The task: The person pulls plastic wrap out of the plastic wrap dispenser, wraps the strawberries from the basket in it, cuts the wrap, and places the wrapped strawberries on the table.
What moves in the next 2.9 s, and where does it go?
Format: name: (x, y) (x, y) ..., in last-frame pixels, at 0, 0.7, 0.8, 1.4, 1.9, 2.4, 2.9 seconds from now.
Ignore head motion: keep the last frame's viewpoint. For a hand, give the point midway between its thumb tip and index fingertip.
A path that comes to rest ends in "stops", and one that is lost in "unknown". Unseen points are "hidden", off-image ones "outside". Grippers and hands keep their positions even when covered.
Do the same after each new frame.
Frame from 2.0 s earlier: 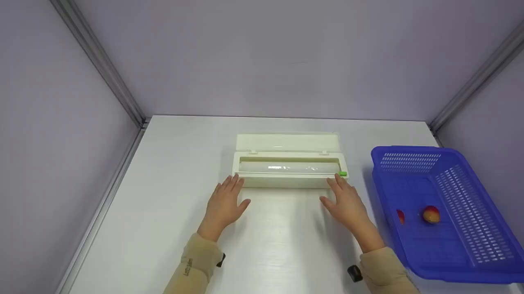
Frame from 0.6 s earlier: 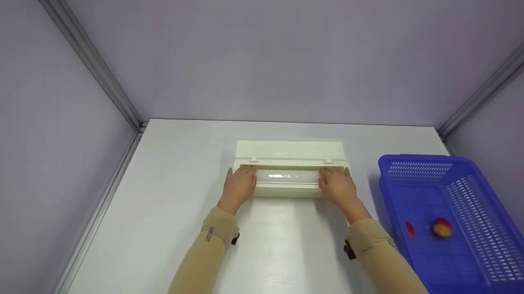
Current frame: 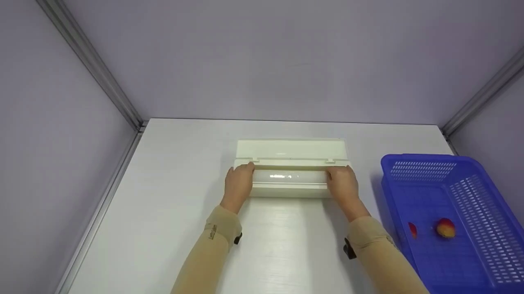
clear plastic wrap: (290, 176) (292, 174) (291, 173) (293, 169) (295, 166) (296, 162) (297, 161)
left hand: (255, 169) (250, 166) (249, 165) (248, 160) (247, 154) stops
right hand: (328, 172) (336, 167) (336, 166) (341, 160) (346, 154) (350, 147) (351, 142)

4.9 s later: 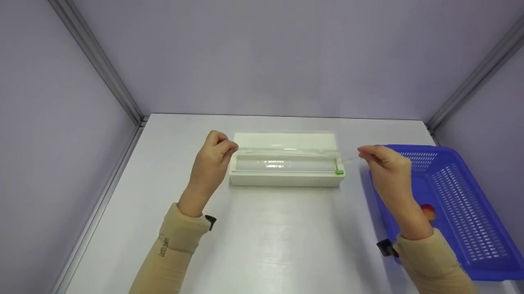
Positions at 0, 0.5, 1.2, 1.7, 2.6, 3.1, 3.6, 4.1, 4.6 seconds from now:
clear plastic wrap: hidden (291, 172) (291, 193) (289, 204) (287, 212) (286, 213) stops

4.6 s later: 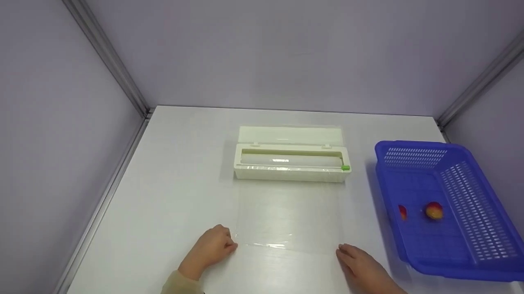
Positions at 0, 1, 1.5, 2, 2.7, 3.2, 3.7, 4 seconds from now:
red and yellow strawberry: (433, 211) (433, 211) (433, 211) (433, 211) (431, 211) (428, 194) (425, 175) (424, 163)
left hand: (237, 245) (271, 219) (267, 224) unknown
right hand: (339, 256) (341, 258) (350, 263) (421, 191) (427, 192) unknown

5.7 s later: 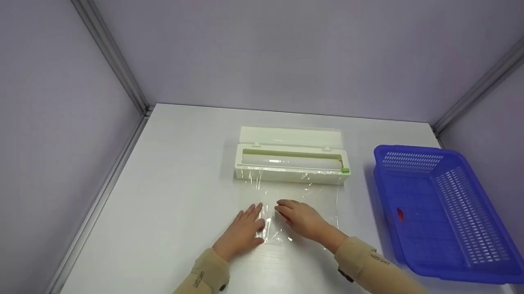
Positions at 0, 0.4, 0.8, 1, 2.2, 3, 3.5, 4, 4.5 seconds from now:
clear plastic wrap: (289, 208) (289, 208) (289, 208) (289, 208) (290, 200) stops
left hand: (263, 233) (264, 234) (264, 229) (263, 228) (263, 214) (240, 199) (283, 208) stops
right hand: (281, 210) (280, 219) (282, 222) (282, 224) (287, 214) (295, 205) (295, 200) (313, 211) (336, 205)

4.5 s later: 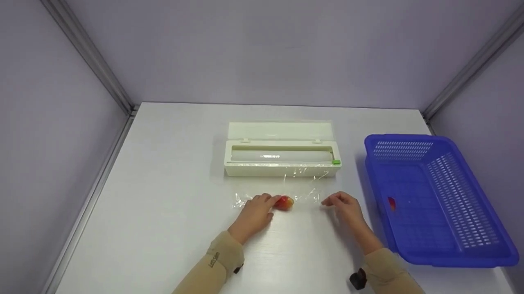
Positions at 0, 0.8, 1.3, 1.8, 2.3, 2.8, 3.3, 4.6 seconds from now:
clear plastic wrap: (282, 193) (283, 193) (282, 192) (282, 189) (280, 186) (280, 183) (280, 180) (284, 182)
red and yellow strawberry: (283, 203) (284, 203) (283, 203) (283, 198) (282, 192) (282, 186) stops
left hand: (277, 203) (277, 203) (277, 202) (265, 201) (242, 195) (241, 186) (268, 187) (282, 183)
right hand: (328, 198) (335, 197) (294, 201) (290, 197) (288, 189) (290, 183) (290, 179) (323, 182)

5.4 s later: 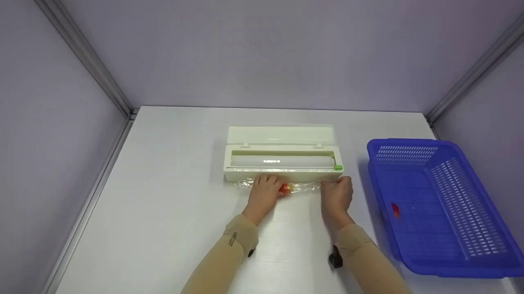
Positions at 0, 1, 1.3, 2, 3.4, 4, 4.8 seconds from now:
clear plastic wrap: (284, 186) (294, 184) (272, 186) (280, 186) stops
green slide cutter: (337, 167) (337, 167) (337, 167) (338, 168) (286, 166) (251, 167) (237, 168)
left hand: (283, 189) (290, 181) (313, 177) (337, 171) (287, 169) (255, 166) (242, 166)

